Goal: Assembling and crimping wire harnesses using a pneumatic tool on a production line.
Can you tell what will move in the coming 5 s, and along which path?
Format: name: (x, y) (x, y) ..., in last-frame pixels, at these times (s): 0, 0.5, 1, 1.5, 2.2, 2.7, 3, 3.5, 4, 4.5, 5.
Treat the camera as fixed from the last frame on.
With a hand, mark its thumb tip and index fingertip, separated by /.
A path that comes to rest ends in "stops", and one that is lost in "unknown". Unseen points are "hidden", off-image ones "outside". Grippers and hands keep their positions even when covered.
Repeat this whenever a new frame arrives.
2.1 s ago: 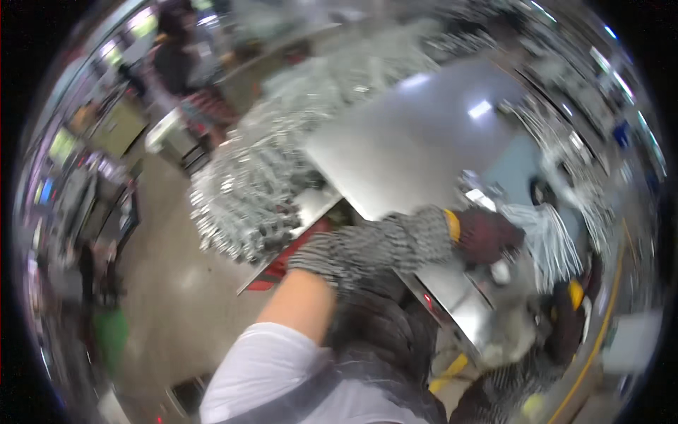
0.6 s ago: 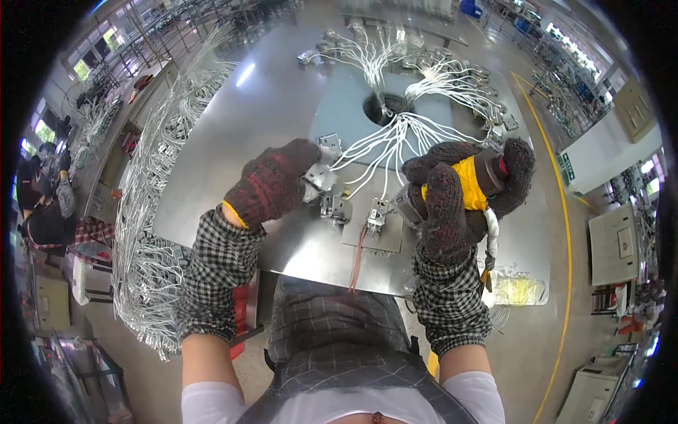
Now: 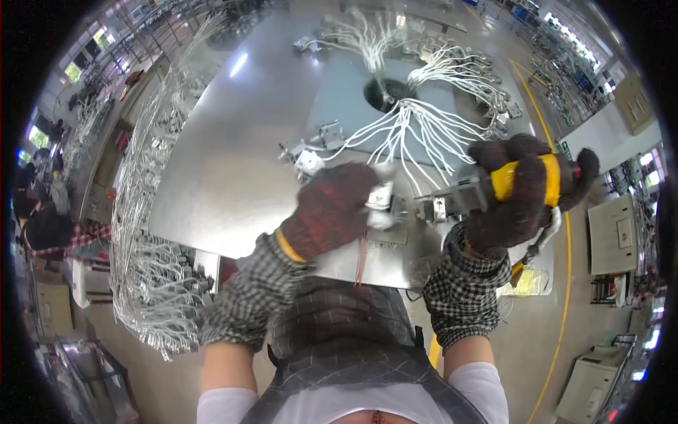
yellow-taped power screwdriver: (509, 182) (483, 180) (476, 186) (475, 182) (493, 181) (470, 185) (472, 183) (480, 172) (488, 177) (487, 177) (475, 181)
bundle of white wire harnesses: (405, 134) (406, 133) (405, 130) (407, 130) (411, 133) (408, 129) (400, 131) (396, 142) (405, 146) (419, 136) (413, 133)
left hand: (403, 222)/(406, 163) (387, 230)/(387, 186) (362, 238)/(374, 171) (367, 213)/(356, 170) (388, 226)/(389, 180) (385, 224)/(384, 182) (338, 191)/(328, 146) (327, 171)/(331, 138) (382, 213)/(378, 170) (386, 227)/(387, 188) (357, 162)/(359, 122)
right hand: (534, 163)/(578, 148) (483, 160)/(551, 137) (463, 166)/(544, 142) (467, 165)/(535, 134) (494, 163)/(561, 144) (475, 172)/(525, 137) (492, 177)/(489, 143) (480, 161)/(485, 134) (494, 156)/(546, 136) (486, 158)/(544, 133) (465, 160)/(530, 130)

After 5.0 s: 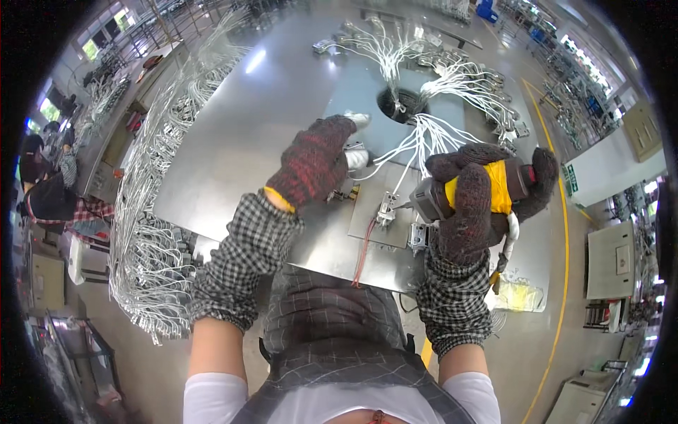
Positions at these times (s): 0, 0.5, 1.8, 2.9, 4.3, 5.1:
yellow-taped power screwdriver: (477, 189) (470, 194) (484, 187) (475, 191) (496, 191) (478, 192)
bundle of white wire harnesses: (422, 141) (423, 141) (426, 142) (430, 139) (438, 142) (434, 145)
left hand: (366, 164)/(371, 127) (376, 186)/(384, 149) (381, 219)/(391, 189) (358, 223)/(363, 179) (385, 219)/(388, 183) (398, 235)/(404, 187)
right hand: (468, 168)/(532, 144) (465, 171)/(533, 144) (481, 167)/(548, 152) (464, 168)/(536, 146) (503, 170)/(561, 158) (466, 167)/(533, 149)

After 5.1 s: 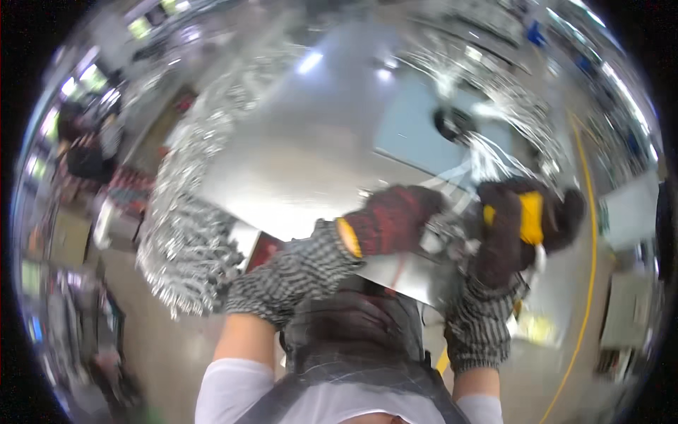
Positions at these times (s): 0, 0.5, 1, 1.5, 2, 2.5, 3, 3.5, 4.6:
yellow-taped power screwdriver: (519, 217) (523, 209) (563, 230) (548, 222) (517, 213) (509, 211) (514, 210) (509, 206) (609, 292)
bundle of white wire harnesses: (482, 167) (481, 163) (490, 180) (493, 171) (510, 164) (518, 172) (510, 168) (520, 177) (490, 187)
left hand: (437, 250)/(448, 205) (386, 215)/(396, 182) (439, 235)/(447, 189) (439, 245)/(448, 197) (435, 243)/(436, 210) (435, 247)/(436, 210) (433, 244)/(432, 212) (433, 244)/(432, 207) (502, 150)/(513, 143)
right hand: (511, 192)/(572, 182) (524, 194)/(560, 172) (558, 221)/(566, 188) (562, 199)/(607, 202) (487, 189)/(513, 178) (476, 194)/(509, 173) (481, 195)/(529, 169) (473, 191)/(526, 165) (622, 298)/(633, 279)

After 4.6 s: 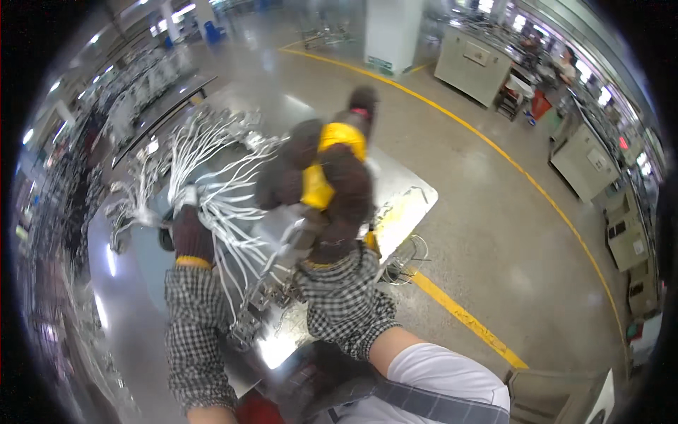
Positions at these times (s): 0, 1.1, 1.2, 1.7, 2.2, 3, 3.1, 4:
yellow-taped power screwdriver: (323, 178) (292, 139) (282, 135) (263, 171) (273, 179) (242, 220) (242, 222) (235, 226)
bundle of white wire harnesses: (228, 228) outside outside outside outside hidden hidden hidden
bundle of white wire harnesses: (136, 201) (136, 201) (136, 201) (136, 201) (136, 201) (134, 211) (129, 211) (143, 283)
right hand: (341, 155)/(340, 112) (269, 136)/(267, 129) (266, 132)/(262, 122) (248, 119)/(244, 141) (257, 145)/(244, 146) (236, 190)/(223, 171) (234, 190)/(220, 171) (225, 198)/(212, 180)

